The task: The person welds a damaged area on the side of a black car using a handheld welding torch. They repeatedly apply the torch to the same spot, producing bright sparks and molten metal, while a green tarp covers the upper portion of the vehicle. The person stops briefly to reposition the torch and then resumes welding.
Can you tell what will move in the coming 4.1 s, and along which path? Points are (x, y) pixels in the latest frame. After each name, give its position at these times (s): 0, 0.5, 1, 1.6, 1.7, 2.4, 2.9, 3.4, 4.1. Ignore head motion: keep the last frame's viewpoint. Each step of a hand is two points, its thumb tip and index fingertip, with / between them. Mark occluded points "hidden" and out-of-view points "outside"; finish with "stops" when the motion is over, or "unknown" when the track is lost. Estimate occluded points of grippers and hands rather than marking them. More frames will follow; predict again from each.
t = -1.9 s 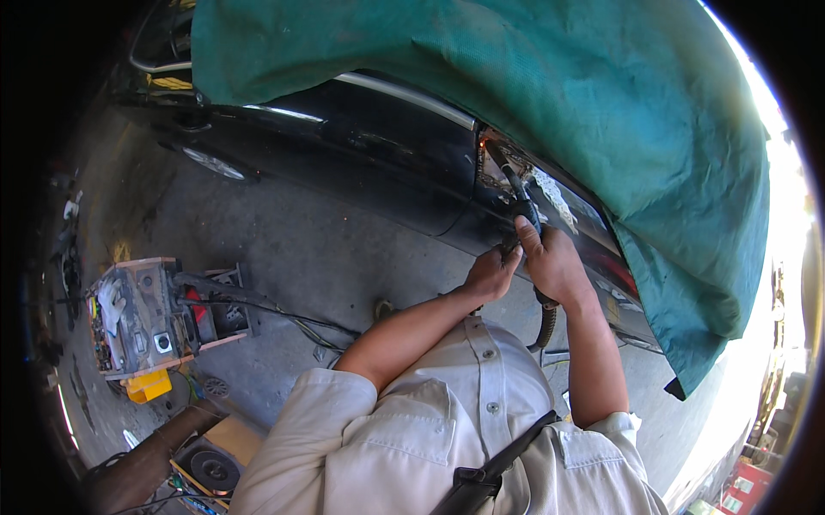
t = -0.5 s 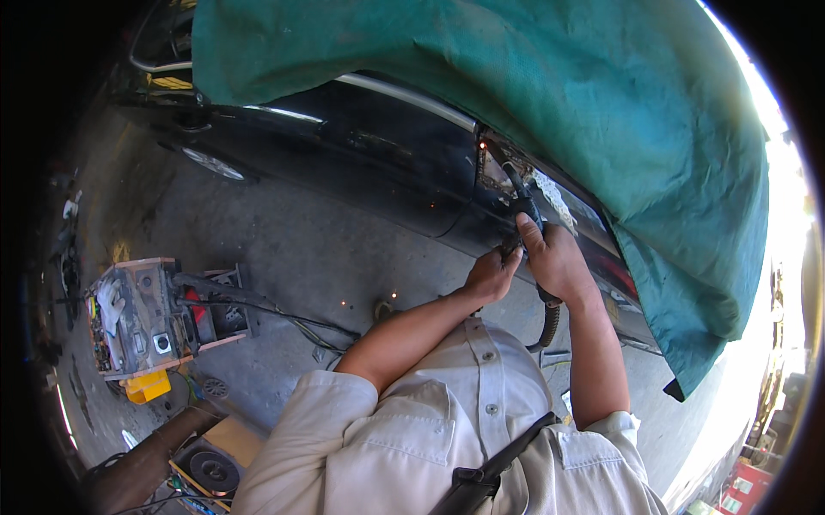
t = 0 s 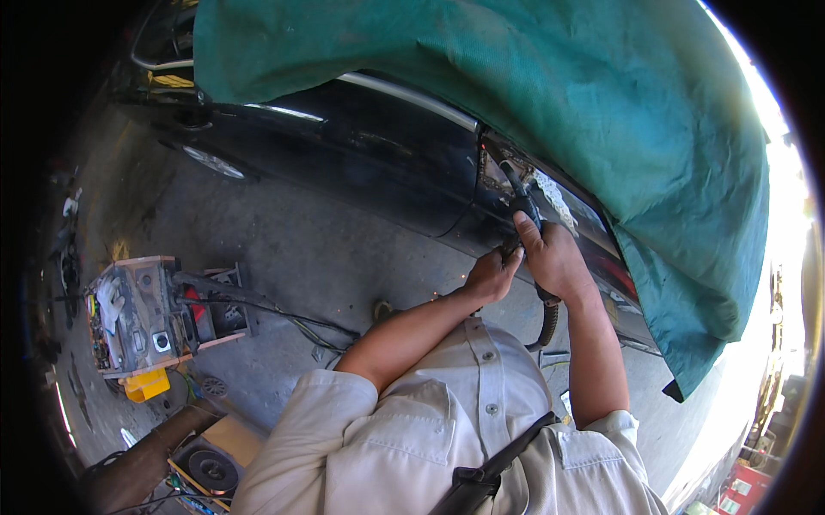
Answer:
welding torch with black handle: (520, 193) (520, 195) (521, 194) (520, 194) (521, 194) (524, 208) (533, 222) (563, 278) (556, 287)
right hand: (518, 214)/(533, 247) (520, 214)/(535, 247) (520, 214)/(536, 248) (518, 214)/(532, 249) (520, 214)/(533, 247) (523, 231)/(536, 261) (531, 242)/(540, 265) (559, 307)/(559, 319) (551, 318)/(553, 325)

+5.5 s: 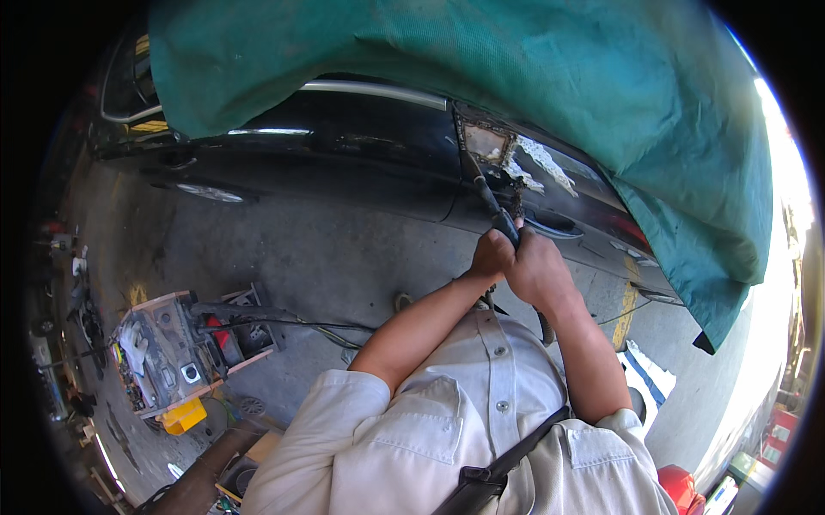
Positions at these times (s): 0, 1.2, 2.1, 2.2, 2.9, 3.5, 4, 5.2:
welding torch with black handle: (498, 215) (496, 217) (511, 227) stops
right hand: (496, 233)/(521, 240) (494, 238)/(520, 254) (512, 254)/(535, 270) (516, 255)/(538, 273) (510, 247)/(534, 264) stops

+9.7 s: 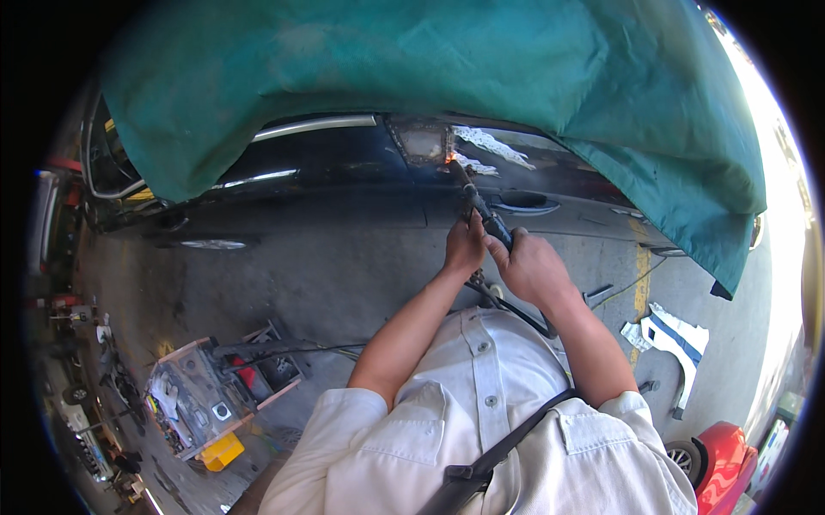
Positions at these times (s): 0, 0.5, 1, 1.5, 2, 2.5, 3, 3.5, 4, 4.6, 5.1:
welding torch with black handle: (486, 215) (482, 213) (491, 211) (484, 211) (491, 214) (578, 268) (577, 345) (497, 467) (463, 396) (371, 368) (377, 357)
metal ground clamp with black cable: (469, 210) (468, 208) (473, 206) (471, 209) (472, 207) (473, 261) (526, 291) (508, 316) (482, 297) stops
left hand: (477, 212)/(482, 226) (480, 222)/(485, 219) (477, 209)/(482, 221) (477, 211)/(484, 223) (477, 210)/(480, 226) (482, 268)/(481, 281) (508, 293)/(496, 292) (482, 321)/(487, 291) (278, 214)/(279, 203) (242, 126)/(238, 107) (255, 170)/(253, 153)
right hand: (488, 240)/(517, 252) (483, 237)/(513, 250) (492, 237)/(519, 250) (485, 236)/(516, 250) (495, 241)/(520, 253) (575, 295)/(582, 287) (554, 358)/(562, 350) (478, 465)/(495, 454) (434, 401)/(456, 387) (338, 364)/(371, 362) (341, 357)/(372, 354)

